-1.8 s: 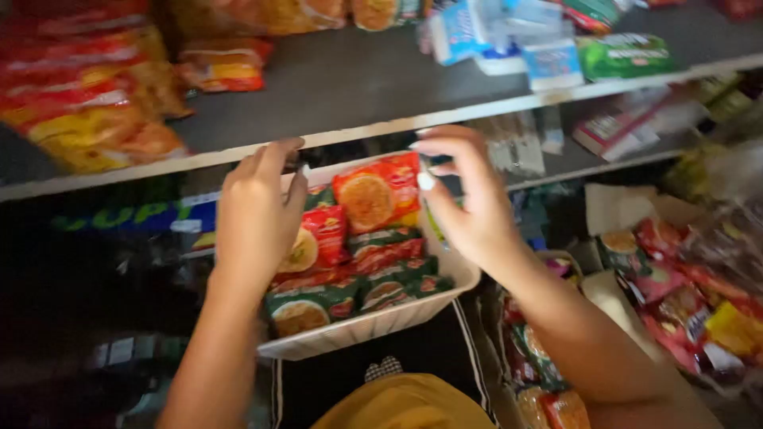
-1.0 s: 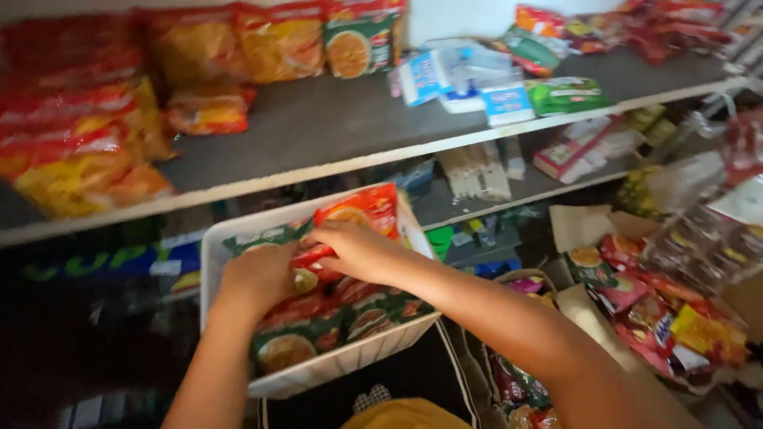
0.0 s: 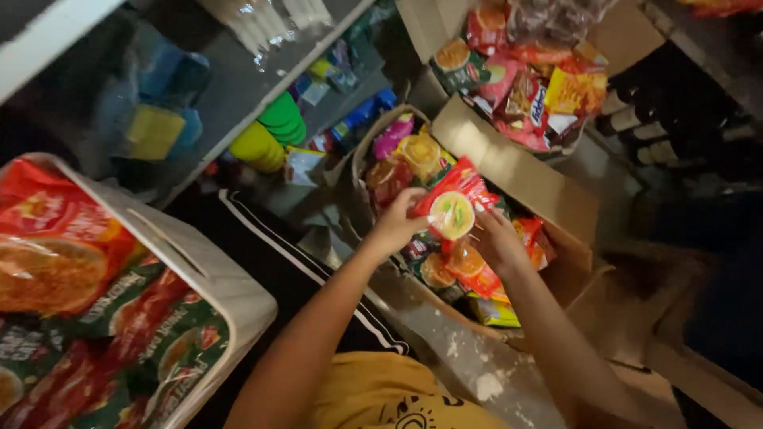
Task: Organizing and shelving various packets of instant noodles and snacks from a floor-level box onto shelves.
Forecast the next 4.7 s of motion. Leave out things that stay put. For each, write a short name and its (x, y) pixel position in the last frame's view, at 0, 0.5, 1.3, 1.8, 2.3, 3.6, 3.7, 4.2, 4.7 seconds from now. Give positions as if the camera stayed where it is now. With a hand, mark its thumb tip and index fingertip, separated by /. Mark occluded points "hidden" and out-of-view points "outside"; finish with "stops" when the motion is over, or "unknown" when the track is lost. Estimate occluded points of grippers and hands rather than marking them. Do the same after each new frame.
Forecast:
red noodle packet with pale yellow bowl picture: (454, 206) (480, 194) stops
orange-red noodle packet: (57, 238) (57, 238) (87, 237) (78, 216) (273, 204) (472, 268) stops
green Pancit Canton packet: (18, 369) (18, 369) (18, 369) (18, 369) (18, 369) (18, 369) (18, 369) (58, 313) (91, 288)
left hand: (431, 218)/(426, 197) (444, 238)/(436, 198) (30, 243)/outside (68, 245)/(39, 210) (209, 268)/(147, 233) (424, 272)/(421, 187) (257, 283)/(204, 202) outside (53, 268)/(62, 255)
right hand: (481, 211)/(474, 207) (473, 223)/(460, 223) (59, 198)/outside (112, 217)/(45, 198) (344, 157)/outside (475, 181)/(484, 148) (435, 153)/(440, 114) (57, 258)/(37, 241) (106, 247)/(107, 237)

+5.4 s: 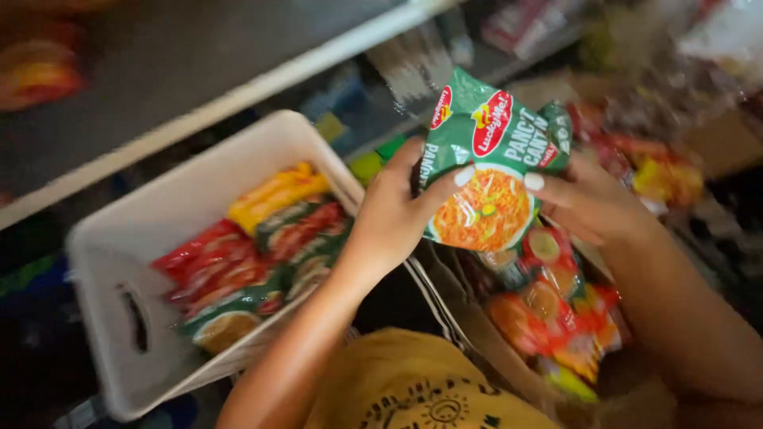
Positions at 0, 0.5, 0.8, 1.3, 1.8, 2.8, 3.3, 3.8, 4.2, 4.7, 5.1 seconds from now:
green Pancit Canton packet: (489, 173) (510, 278) (503, 247) (490, 223) stops
green Pancit Canton packet: (290, 218) (290, 218) (290, 218) (290, 218) (290, 218) (232, 199) (354, 136) (511, 271) (611, 311) stops
left hand: (466, 177)/(449, 149) (490, 279)/(485, 265) (484, 252)/(472, 226) (526, 239)/(538, 170) (232, 197)/(229, 192) (210, 171)/(201, 153) (343, 177)/(299, 118) (486, 283)/(472, 256) (519, 314)/(524, 279) (542, 275)/(553, 224) (219, 166)/(216, 143)
right hand: (532, 185)/(509, 152) (534, 275)/(526, 273) (538, 264)/(543, 261) (534, 198)/(534, 182) (254, 185)/(245, 170) (268, 186)/(263, 164) (405, 134)/(393, 102) (518, 299)/(513, 274) (549, 343)/(543, 339) (514, 261)/(508, 252) (320, 180)/(306, 161)

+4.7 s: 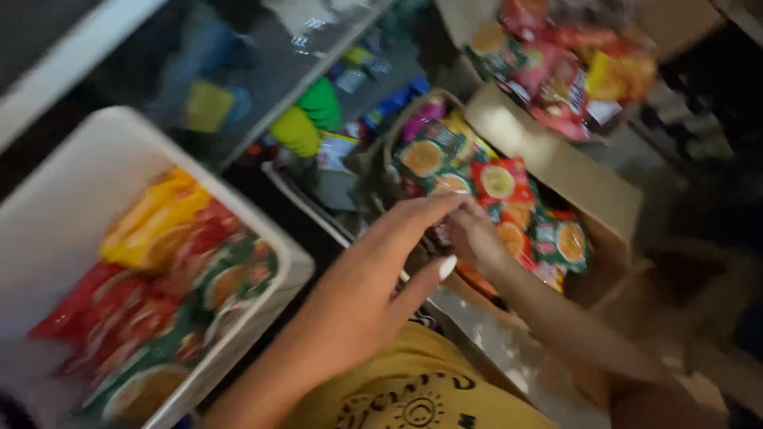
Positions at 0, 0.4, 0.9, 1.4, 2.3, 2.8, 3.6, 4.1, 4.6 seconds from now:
yellow noodle packet: (145, 212) (145, 212) (137, 182) outside (405, 233) (514, 264) hidden hidden hidden
yellow noodle packet: (167, 234) (167, 234) (167, 234) (167, 234) (167, 234) (167, 234) (167, 234) (130, 181) (81, 190)
left hand: (447, 265)/(457, 192) outside (126, 197)/(126, 185) outside (385, 262)/(378, 236) (435, 280)/(443, 252) outside (118, 201)/(105, 178) (25, 173)/(31, 164)
right hand: (448, 205)/(441, 193) (62, 196)/(15, 172) (151, 177)/(122, 162) (69, 141)/(40, 111) (427, 250)/(420, 219) (498, 291)/(491, 283) (206, 145)/(183, 125) (143, 153)/(130, 150) (131, 151)/(106, 142)

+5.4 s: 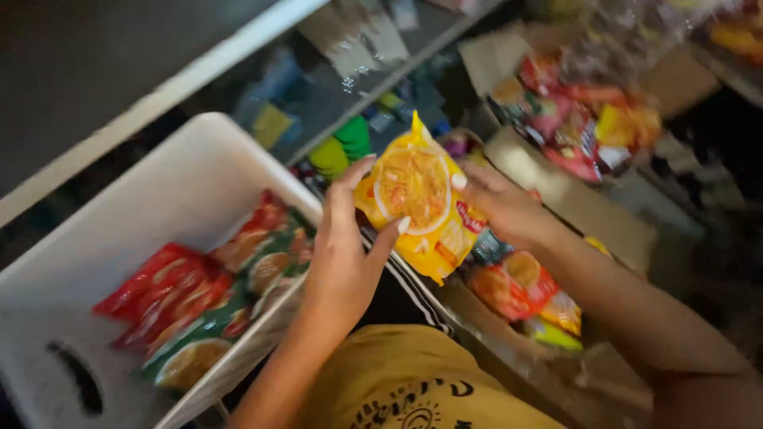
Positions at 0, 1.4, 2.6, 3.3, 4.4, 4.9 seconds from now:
yellow noodle packet: (420, 200) hidden hidden (614, 256) stops
green Pancit Canton packet: (272, 265) (272, 265) (230, 215) (455, 170) (593, 254) (593, 254)
left hand: (398, 224)/(368, 162) (176, 120)/(169, 96) (218, 218)/(214, 199) (431, 180)/(412, 148) (444, 199)/(447, 140) (163, 176)/(167, 169)
right hand: (463, 182)/(452, 166) (384, 134)/(372, 111) (259, 181)/(242, 171) (482, 204)/(470, 180) (480, 226)/(465, 222) (178, 152)/(164, 135)

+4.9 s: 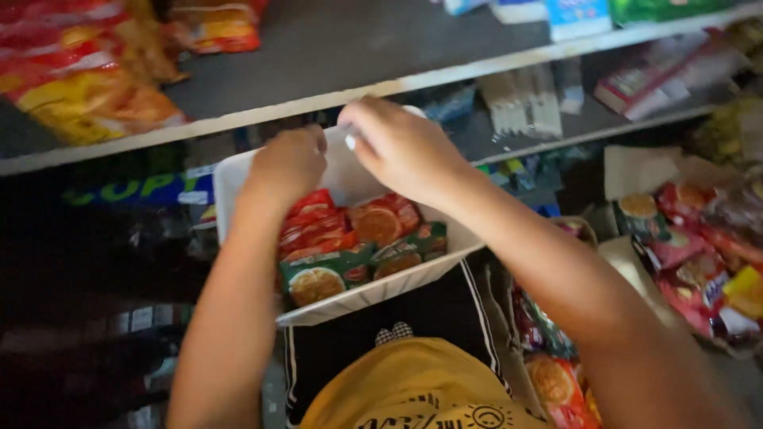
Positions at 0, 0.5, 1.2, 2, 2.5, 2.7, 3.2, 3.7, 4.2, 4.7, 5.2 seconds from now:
red Pancit Canton packet: (316, 237) (324, 217) (342, 117) (579, 375) outside stops
green Pancit Canton packet: (324, 278) (324, 278) (324, 278) (324, 278) (324, 278) (324, 278) (324, 278) (335, 280) (368, 204) (628, 285) (702, 427)
left hand: (317, 155)/(320, 149) (308, 212)/(309, 209) (339, 124)/(333, 89) (539, 373)/(543, 342) (556, 368)/(565, 339) (605, 344)/(619, 302) (370, 241)/(356, 212) (333, 238)/(331, 232) (336, 179)/(350, 144) (592, 287)/(577, 242) (651, 418)/(658, 367)
right hand: (352, 144)/(349, 126) (345, 219)/(332, 209) (440, 100)/(451, 54) (568, 399)/(558, 377) (578, 419)/(563, 405) (601, 347)/(589, 334) (395, 243)/(384, 222) (369, 250)/(350, 239) (391, 215)/(396, 192) (653, 287)/(636, 254) outside

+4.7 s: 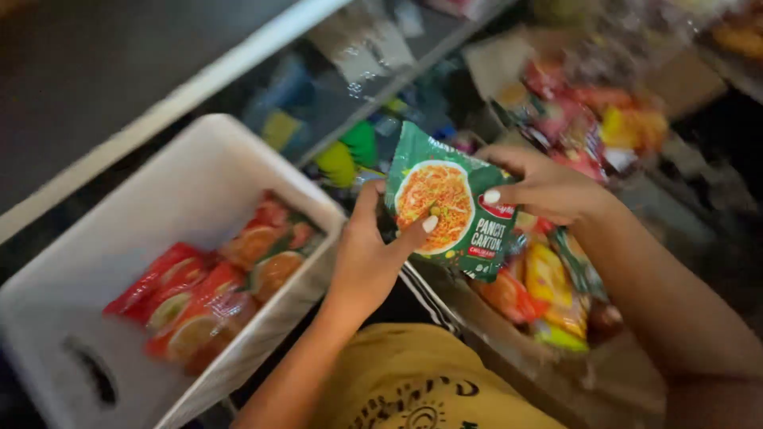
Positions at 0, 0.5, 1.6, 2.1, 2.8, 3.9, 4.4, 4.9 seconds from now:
green Pancit Canton packet: (451, 205) (584, 275) (550, 294) (550, 294) (550, 294) (550, 294) (550, 294) hidden
green Pancit Canton packet: (281, 266) (281, 266) (281, 266) (270, 252) (90, 133) (510, 184) hidden hidden
left hand: (427, 221)/(401, 183) (548, 289)/(540, 243) (202, 205)/(185, 190) (268, 243)/(263, 231) (135, 137)/(124, 93) (470, 205)/(456, 169) (123, 186)/(88, 148) (190, 259)/(182, 251)
right hand: (485, 190)/(466, 165) (607, 293)/(592, 273) (221, 194)/(202, 173) (289, 212)/(289, 207) (313, 131)/(285, 63) (510, 250)/(505, 242) (307, 136)/(279, 103) (215, 224)/(194, 218)

